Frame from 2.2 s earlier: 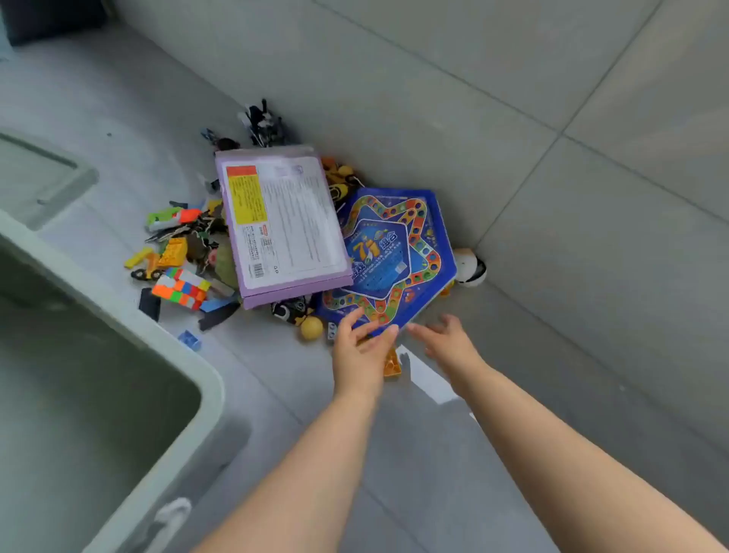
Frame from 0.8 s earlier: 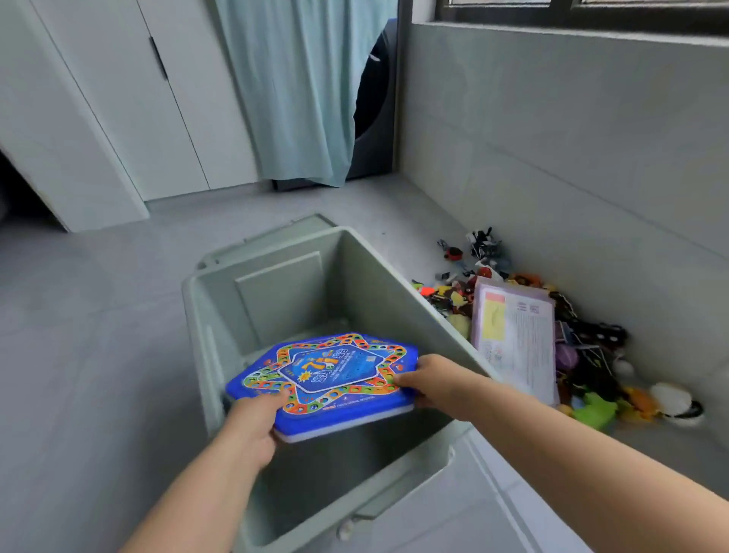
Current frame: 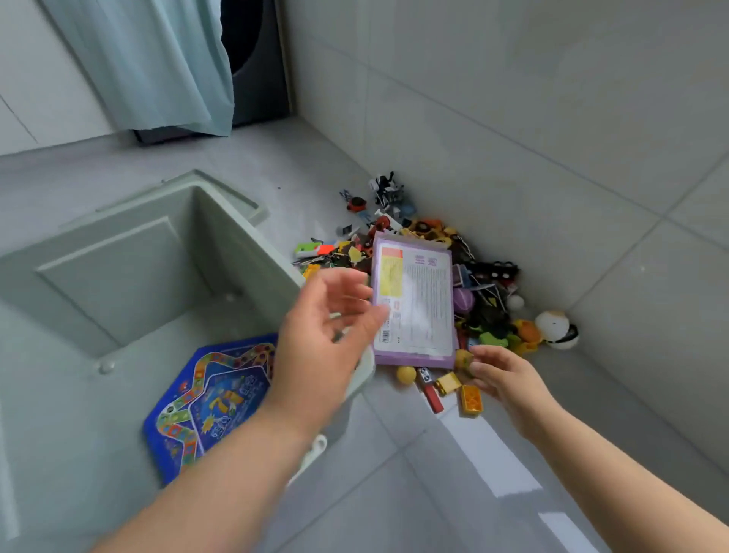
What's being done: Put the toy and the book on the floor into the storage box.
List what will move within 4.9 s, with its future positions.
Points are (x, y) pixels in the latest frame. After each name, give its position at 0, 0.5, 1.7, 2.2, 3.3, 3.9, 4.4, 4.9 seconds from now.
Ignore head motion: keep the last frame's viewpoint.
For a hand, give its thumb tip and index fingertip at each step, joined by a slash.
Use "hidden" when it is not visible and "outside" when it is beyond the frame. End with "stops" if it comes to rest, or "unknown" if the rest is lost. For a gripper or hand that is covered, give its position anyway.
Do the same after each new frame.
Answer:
flat purple box with white label: (413, 300) (414, 297) (182, 348) (196, 391) stops
toy revolver with green grip: (490, 325) (490, 325) (490, 325) hidden (501, 335) (431, 393) (427, 384) (406, 392)
yellow block toy with orange knob: (525, 335) (525, 335) (525, 335) (525, 335) (525, 335) (515, 375) (459, 409) (443, 418)
left hand: (383, 310)/(368, 284) (405, 344)/(364, 335) (100, 437)/(87, 415) (251, 391)/(216, 337) (489, 352)/(467, 339) (455, 412)/(433, 392) (473, 399)/(429, 381) (445, 402)/(406, 388)
right hand: (470, 367)/(467, 352) (444, 366)/(442, 351) (203, 380)/(191, 351) (324, 350)/(304, 330) (497, 351)/(500, 356) (506, 386)/(514, 350) (450, 439)/(452, 384) (448, 362)/(454, 338)

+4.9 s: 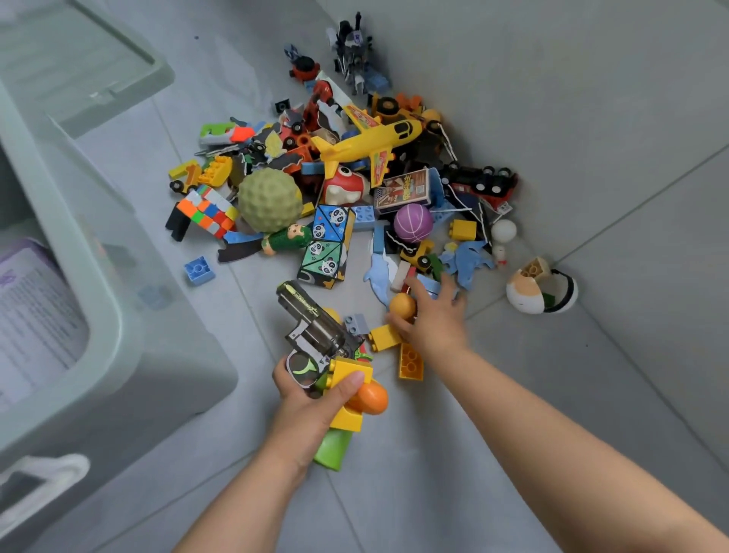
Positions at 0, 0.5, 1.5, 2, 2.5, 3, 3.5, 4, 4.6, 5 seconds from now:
toy revolver with green grip: (321, 348) (334, 351) outside outside outside stops
yellow block toy with orange knob: (357, 395) (372, 406) outside outside hidden hidden hidden hidden hidden hidden
small orange ball: (402, 306) (438, 299) outside hidden hidden hidden hidden hidden hidden hidden
light blue curved block: (427, 285) (461, 280) outside outside hidden hidden hidden hidden hidden hidden
orange-yellow rectangular brick: (411, 363) (411, 363) (411, 363) (411, 363) (411, 363) (394, 377) (349, 392) (380, 392) (364, 409) (347, 412)
yellow square brick: (384, 337) (384, 337) (384, 337) (384, 337) (384, 337) (384, 337) (397, 328) (359, 390) (346, 409) (328, 412)
small beige brick: hidden (406, 340) (406, 340) (406, 340) (406, 340) (406, 340) (406, 340) (406, 340) (406, 340) (378, 374)
gray square brick: (446, 337) (446, 337) (446, 337) (446, 337) (446, 337) (446, 337) (446, 337) (452, 333) (380, 326) (380, 326)
left hand: (359, 376)/(313, 346) (389, 390)/(319, 347) outside outside (383, 395)/(362, 357) (398, 365)/(374, 340) (337, 349)/(351, 352) (351, 356)/(381, 357) (350, 378)/(364, 378) (330, 377)/(346, 373)
right hand: (391, 310)/(407, 275) (433, 309)/(440, 282) outside outside (419, 398)/(436, 352) (382, 398)/(394, 344) (400, 333)/(395, 312) (441, 329)/(452, 302) outside/(393, 504) (398, 537)/(388, 524)

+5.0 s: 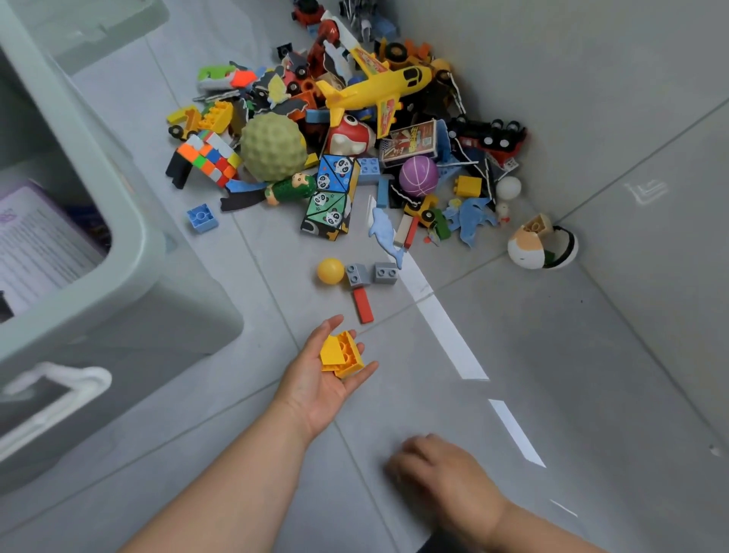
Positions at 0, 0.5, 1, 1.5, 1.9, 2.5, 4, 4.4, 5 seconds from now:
orange-yellow rectangular brick: (351, 355) (349, 337) (339, 345) hidden hidden hidden hidden hidden hidden
yellow square brick: (333, 352) (326, 339) (314, 345) (299, 356) (293, 357) (279, 359) outside hidden hidden
small beige brick: (380, 323) (341, 366) (332, 374) (323, 370) (313, 370) (300, 375) hidden hidden hidden
gray square brick: (385, 273) (385, 273) (377, 275) (329, 340) (328, 343) (315, 345) hidden hidden hidden
gray square brick: (359, 275) (359, 275) (361, 273) (301, 334) (302, 333) (286, 337) hidden hidden hidden
red domino block: (362, 304) (362, 304) (362, 304) (362, 304) (362, 304) (333, 274) hidden hidden hidden
small yellow ball: (330, 271) (330, 271) (330, 271) (330, 271) (330, 271) (344, 267) (145, 238) (102, 161) (102, 161)
left hand: (336, 320)/(350, 317) (315, 306)/(344, 306) (292, 309)/(333, 304) (294, 301)/(329, 304) (304, 316)/(314, 303) (289, 316)/(294, 304) outside (207, 173)/(158, 84) (462, 303)/(447, 281)
right hand: (396, 465)/(387, 454) (377, 284)/(385, 252) (362, 282)/(364, 257) (312, 357)/(307, 312) (360, 303)/(371, 274) (323, 272)/(321, 248) outside (232, 216)/(246, 130) (509, 252)/(535, 225)

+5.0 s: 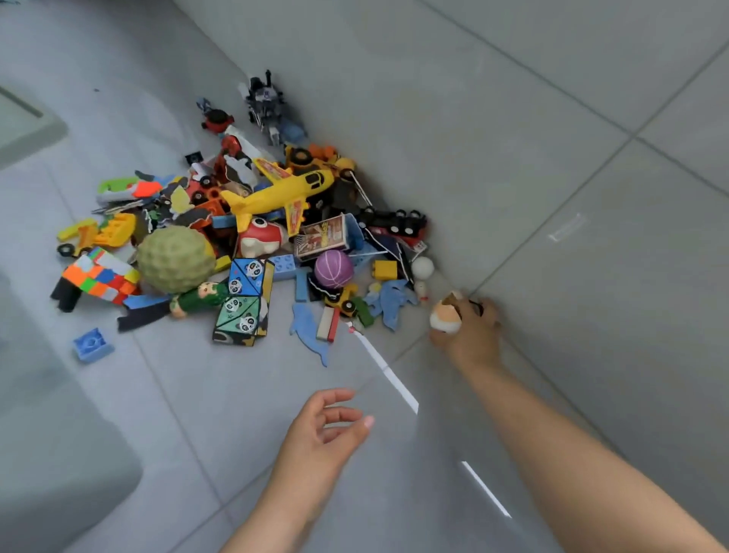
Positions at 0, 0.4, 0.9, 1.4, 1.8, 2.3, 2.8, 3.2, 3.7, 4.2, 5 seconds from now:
round white and black toy shell: (456, 315) (341, 425) (275, 446) (260, 426) (193, 380) outside outside stops
purple ball: (334, 268) (334, 268) (328, 266) (310, 363) (300, 333) outside outside stops
blue and green panda puzzle block: (243, 301) (243, 301) (243, 301) (243, 301) (243, 301) (243, 301) (243, 301) (243, 301) (264, 293) (266, 425) (260, 416)
small yellow toy construction truck: (344, 301) (344, 301) (344, 301) (344, 301) (344, 301) (344, 301) (344, 301) (344, 301) (344, 301) (343, 303) (297, 362)
left hand: (374, 422)/(361, 390) (363, 414)/(339, 355) (280, 435)/(274, 397) (262, 403)/(253, 377) (177, 415)/(160, 317) unknown
right hand: (432, 331)/(452, 300) (314, 480)/(324, 406) (309, 286)/(312, 246) (268, 402)/(290, 337) (184, 406)/(220, 300) unknown

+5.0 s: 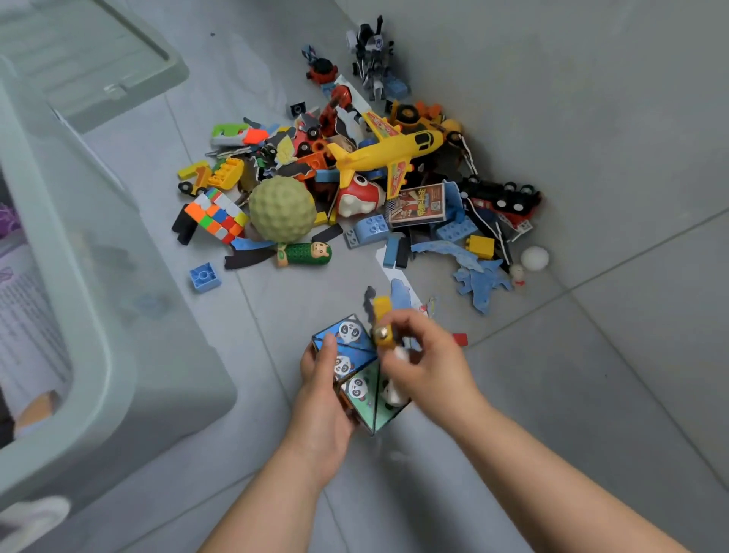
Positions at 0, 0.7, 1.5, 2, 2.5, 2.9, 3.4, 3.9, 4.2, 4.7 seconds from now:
blue and green panda puzzle block: (359, 371) (213, 262) hidden hidden hidden hidden hidden hidden hidden hidden
small yellow toy construction truck: (385, 325) (352, 279) (23, 358) stops
green domino block: (452, 285) (452, 285) (452, 285) (452, 285) (353, 392) (367, 412) (341, 412) (335, 412) (332, 413) hidden
red domino block: (458, 340) (458, 340) (458, 340) (458, 340) (458, 340) (420, 346) (327, 408) (313, 407) (320, 403) (349, 388)
flat blue dolphin cutout: (401, 296) (401, 296) (401, 296) (401, 296) (401, 296) (401, 296) (398, 309) (316, 389) (322, 381) (337, 375)
small dark curved cutout: (372, 304) (372, 304) (372, 304) (372, 304) (372, 304) (372, 304) (372, 304) (372, 306) (361, 323) (326, 380)
left hand: (339, 328)/(350, 333) (222, 254)/(286, 247) outside (338, 394)/(338, 377) (351, 353)/(344, 342) (343, 354)/(371, 357) (310, 356)/(340, 350) (291, 359)/(318, 347) (283, 353)/(320, 342) (319, 351)/(337, 338)
right hand: (382, 353)/(374, 337) (313, 306)/(265, 262) outside (349, 382)/(361, 325) (346, 392)/(349, 356) (417, 360)/(421, 351) (408, 334)/(412, 330) (366, 315)/(382, 296) (352, 342)/(359, 327) (425, 312)/(427, 295)

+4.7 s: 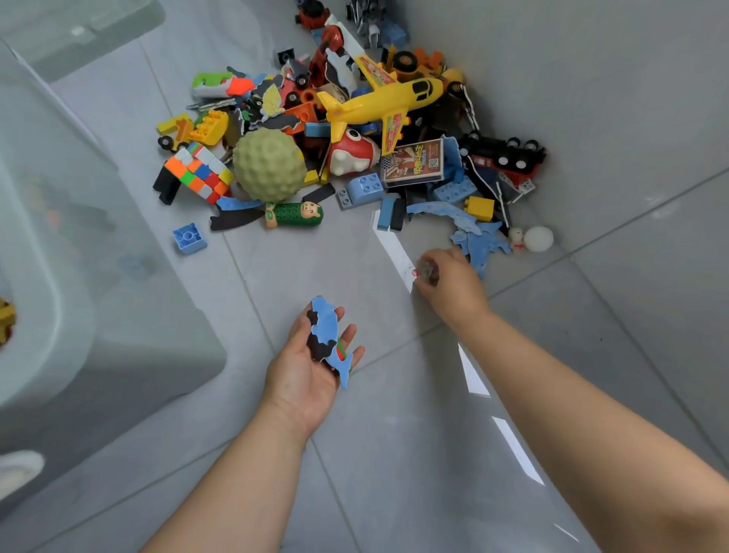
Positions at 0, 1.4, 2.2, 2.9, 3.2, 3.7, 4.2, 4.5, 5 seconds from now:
red domino block: (341, 349) (394, 297) (395, 300) (396, 302) (396, 302) (400, 301) (398, 299) (396, 298) hidden
flat blue dolphin cutout: (327, 334) (382, 281) hidden hidden hidden hidden hidden hidden hidden
small dark curved cutout: (318, 342) (376, 304) hidden hidden hidden hidden hidden hidden hidden
wide blue sea animal cutout: (481, 244) (481, 244) (416, 250) (370, 313) (377, 312) (380, 314) (382, 321) (381, 318) (365, 338)
slender pale blue dolphin cutout: (445, 213) (445, 213) (445, 213) (453, 215) (363, 316) (365, 317) (340, 309) (335, 309) (312, 306)
blue cutout with yellow patch: hidden hidden (468, 234) (468, 234) (468, 234) (429, 254) (388, 283) (386, 281) (356, 287)
yellow square brick: (480, 208) (480, 208) (480, 208) (480, 208) (480, 208) (480, 208) (472, 208) (431, 242) (370, 309)
left hand: (310, 313)/(329, 299) (370, 248)/(389, 239) (378, 219)/(428, 225) (334, 273)/(373, 267) (365, 267)/(378, 267) (348, 271)/(398, 275) (368, 281)/(381, 271) (365, 281)/(375, 267) (366, 281)/(350, 266)
right hand: (420, 275)/(422, 258) (482, 268)/(504, 244) (413, 273)/(418, 231) (465, 229)/(467, 226) (428, 261)/(426, 261) (427, 271)/(434, 237) (471, 217)/(478, 194) (418, 254)/(425, 225) (384, 213)/(389, 178)

